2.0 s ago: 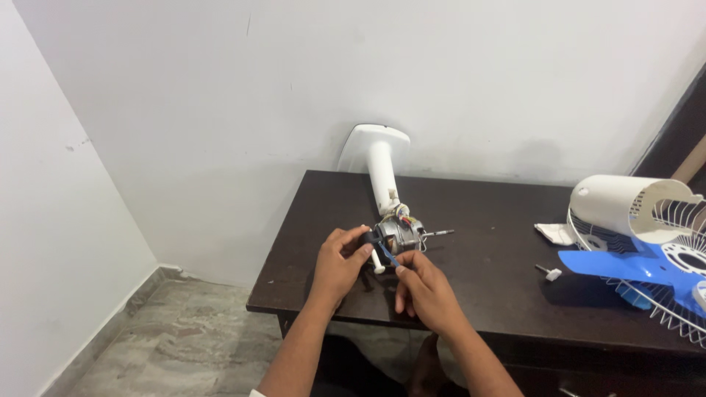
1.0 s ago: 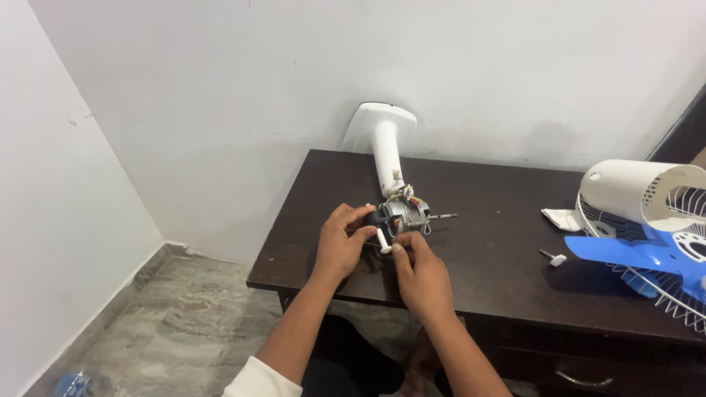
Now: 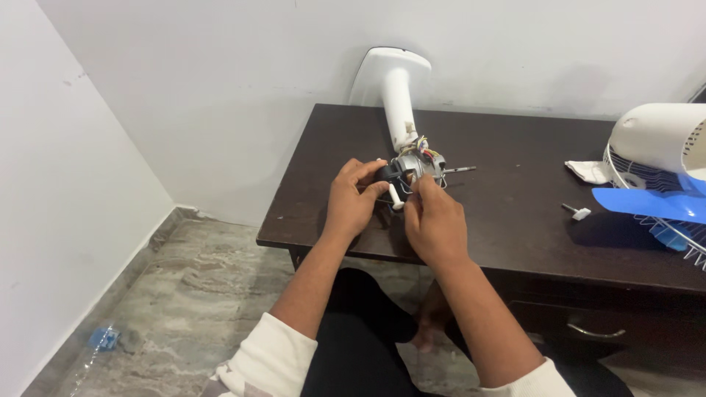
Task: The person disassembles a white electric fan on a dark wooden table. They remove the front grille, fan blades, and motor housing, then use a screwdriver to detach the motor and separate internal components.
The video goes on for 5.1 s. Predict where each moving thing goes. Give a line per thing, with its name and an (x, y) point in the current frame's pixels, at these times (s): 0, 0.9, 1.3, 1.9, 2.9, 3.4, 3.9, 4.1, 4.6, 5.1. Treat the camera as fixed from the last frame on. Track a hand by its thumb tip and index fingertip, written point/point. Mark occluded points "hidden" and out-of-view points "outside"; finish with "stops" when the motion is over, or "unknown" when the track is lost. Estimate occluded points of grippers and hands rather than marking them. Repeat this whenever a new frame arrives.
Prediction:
left hand: (387, 183)/(386, 160) (387, 185)/(384, 160) (388, 183)/(386, 160) (388, 183)/(387, 160) (390, 186)/(388, 162) (388, 187)/(386, 164) (392, 190)/(386, 166) (397, 197)/(388, 162) (402, 206)/(389, 159) (402, 205)/(390, 159)
right hand: (412, 193)/(416, 191) (408, 191)/(414, 190) (418, 189)/(415, 201) (414, 190)/(412, 200) (411, 194)/(406, 202) (412, 196)/(407, 204) (410, 200)/(402, 204) (415, 196)/(409, 204) stops

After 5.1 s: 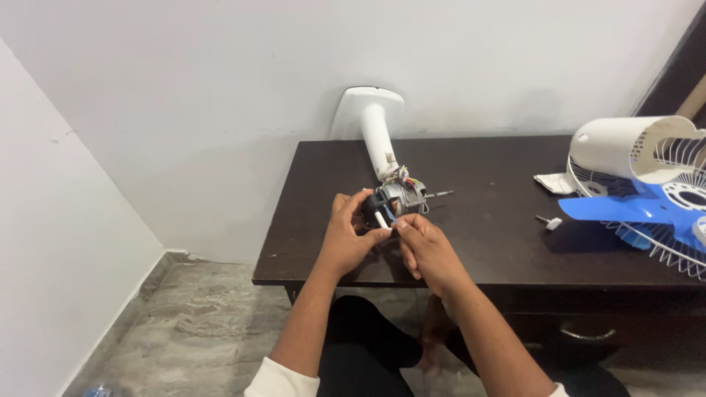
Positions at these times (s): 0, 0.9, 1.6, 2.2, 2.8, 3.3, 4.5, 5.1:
left hand: (388, 235)/(372, 192) (391, 236)/(376, 195) (392, 231)/(373, 200) (380, 214)/(371, 195) (379, 227)/(375, 194) (389, 238)/(375, 192) (387, 244)/(371, 191) (401, 255)/(381, 196)
right hand: (400, 221)/(393, 231) (400, 225)/(398, 233) (402, 222)/(405, 217) (405, 227)/(401, 214) (406, 226)/(402, 227) (401, 227)/(400, 238) (392, 230)/(389, 237) (394, 227)/(392, 235)

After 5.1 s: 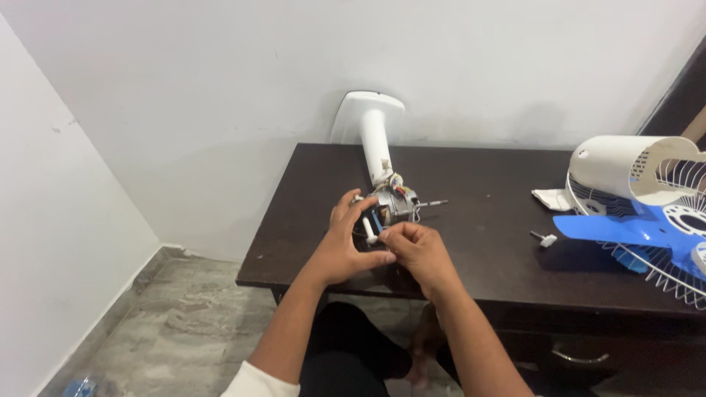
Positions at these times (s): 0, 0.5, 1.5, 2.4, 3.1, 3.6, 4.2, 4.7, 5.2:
left hand: (390, 263)/(374, 202) (385, 259)/(360, 200) (386, 258)/(366, 196) (386, 264)/(362, 188) (393, 255)/(358, 185) (391, 256)/(357, 188) (389, 260)/(357, 186) (389, 260)/(358, 189) (390, 255)/(357, 193)

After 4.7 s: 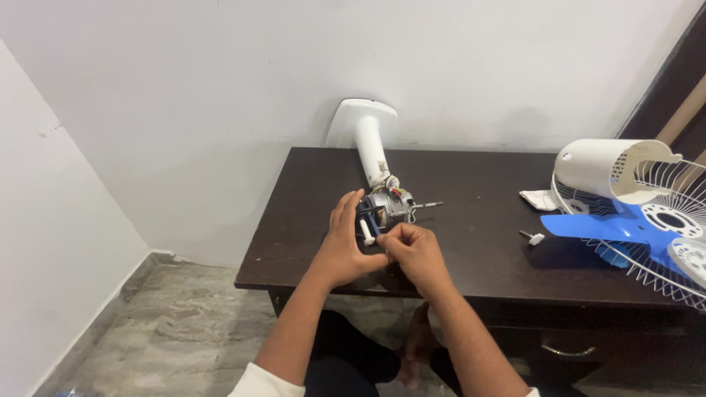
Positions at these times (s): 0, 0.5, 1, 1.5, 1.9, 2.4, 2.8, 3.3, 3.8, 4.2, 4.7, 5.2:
small blue screwdriver: (375, 227) (378, 230) (379, 236) (380, 234) (379, 224) (395, 226) (432, 235) stops
left hand: (390, 261)/(357, 191) (390, 255)/(355, 195) (359, 223)/(362, 197) (361, 216)/(363, 198) (362, 215)/(363, 197) (363, 216)/(364, 198) (364, 218)/(365, 202) (363, 215)/(364, 196) (362, 215)/(365, 198) (362, 216)/(365, 197) (364, 214)/(365, 197) (361, 220)/(361, 204)
right hand: (381, 236)/(386, 248) (381, 228)/(382, 239) (380, 226)/(383, 238) (378, 227)/(381, 241) (385, 225)/(385, 231) (402, 222)/(403, 223) (439, 237)/(443, 235) (375, 226)/(379, 231) (377, 210)/(378, 218) (375, 215)/(378, 215) (375, 214)/(377, 217) (380, 219)/(383, 223)

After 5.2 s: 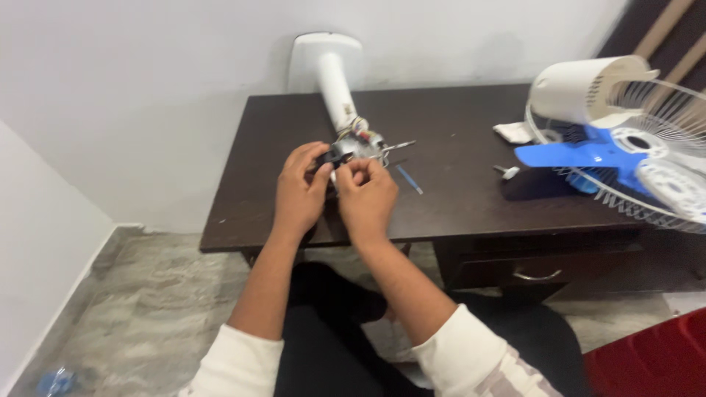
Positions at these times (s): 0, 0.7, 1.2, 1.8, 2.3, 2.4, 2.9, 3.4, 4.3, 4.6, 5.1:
metal fan motor with black gearbox: (356, 152) (351, 158) (352, 156) (348, 156) (351, 154) (352, 154) (347, 151) (348, 153) (345, 160) (348, 172) (349, 174)
white fan stand with base: (330, 69) (330, 69) (330, 69) (330, 69) (328, 68) (329, 67) (325, 63) (324, 68) (319, 38) (325, 65) (334, 75)
left hand: (325, 169)/(324, 152) (323, 166)/(319, 149) (324, 165)/(321, 148) (334, 170)/(311, 145) (336, 173)/(316, 146) (337, 174)/(317, 147) (330, 171)/(314, 141) (330, 173)/(312, 142) (331, 173)/(313, 134) (330, 176)/(319, 149) (328, 173)/(324, 153)
right hand: (344, 165)/(349, 170) (518, 171)/(525, 166) (508, 180)/(516, 177) (464, 174)/(469, 165) (338, 110)/(355, 127) (340, 118)/(354, 129) (339, 111)/(349, 119) (326, 118)/(343, 124) (337, 95)/(329, 106) (342, 111)/(332, 124) (399, 135)/(400, 129)

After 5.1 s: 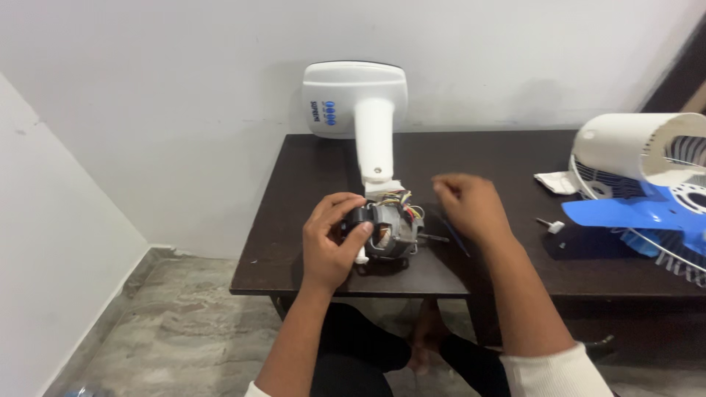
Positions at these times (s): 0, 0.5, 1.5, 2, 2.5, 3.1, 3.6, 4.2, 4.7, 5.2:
metal fan motor with black gearbox: (387, 228) (389, 233) (423, 217) (454, 228) (478, 219) (461, 226) (439, 243) (435, 245) stops
small blue screwdriver: (457, 238) (462, 255) (481, 282) (515, 252) (516, 239) (512, 256) (554, 259) (509, 256) (504, 260) (502, 259)
left hand: (366, 225)/(364, 204) (352, 241)/(364, 200) (407, 214)/(414, 166) (443, 221)/(452, 176) (491, 209)/(482, 144) (487, 224)/(481, 180) (473, 239)/(469, 203) (468, 241)/(467, 199) (461, 243)/(459, 203) (462, 241)/(464, 202)
right hand: (439, 187)/(438, 180) (446, 282)/(456, 259) (485, 289)/(481, 281) (509, 262)/(503, 252) (500, 243)/(490, 238) (499, 264)/(482, 254) (541, 271)/(536, 265) (500, 268)/(493, 265) (500, 269)/(488, 261) (507, 262)/(492, 255)

